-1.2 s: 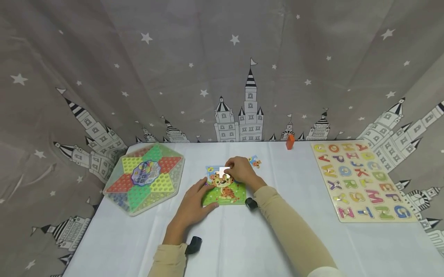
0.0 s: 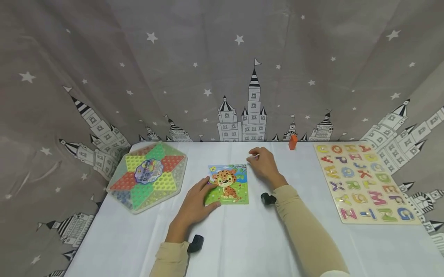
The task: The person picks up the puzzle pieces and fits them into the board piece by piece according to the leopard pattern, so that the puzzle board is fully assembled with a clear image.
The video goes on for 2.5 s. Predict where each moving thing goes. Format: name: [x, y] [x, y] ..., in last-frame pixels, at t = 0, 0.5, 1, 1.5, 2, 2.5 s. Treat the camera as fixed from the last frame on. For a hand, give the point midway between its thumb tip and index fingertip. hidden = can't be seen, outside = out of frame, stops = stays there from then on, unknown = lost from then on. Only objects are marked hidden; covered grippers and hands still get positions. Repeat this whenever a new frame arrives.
blue corner puzzle piece: [253, 158] [259, 162] [240, 162] [216, 169] stops
right hand: [238, 157] [250, 162] [230, 158] [207, 168] [205, 171] [206, 171]

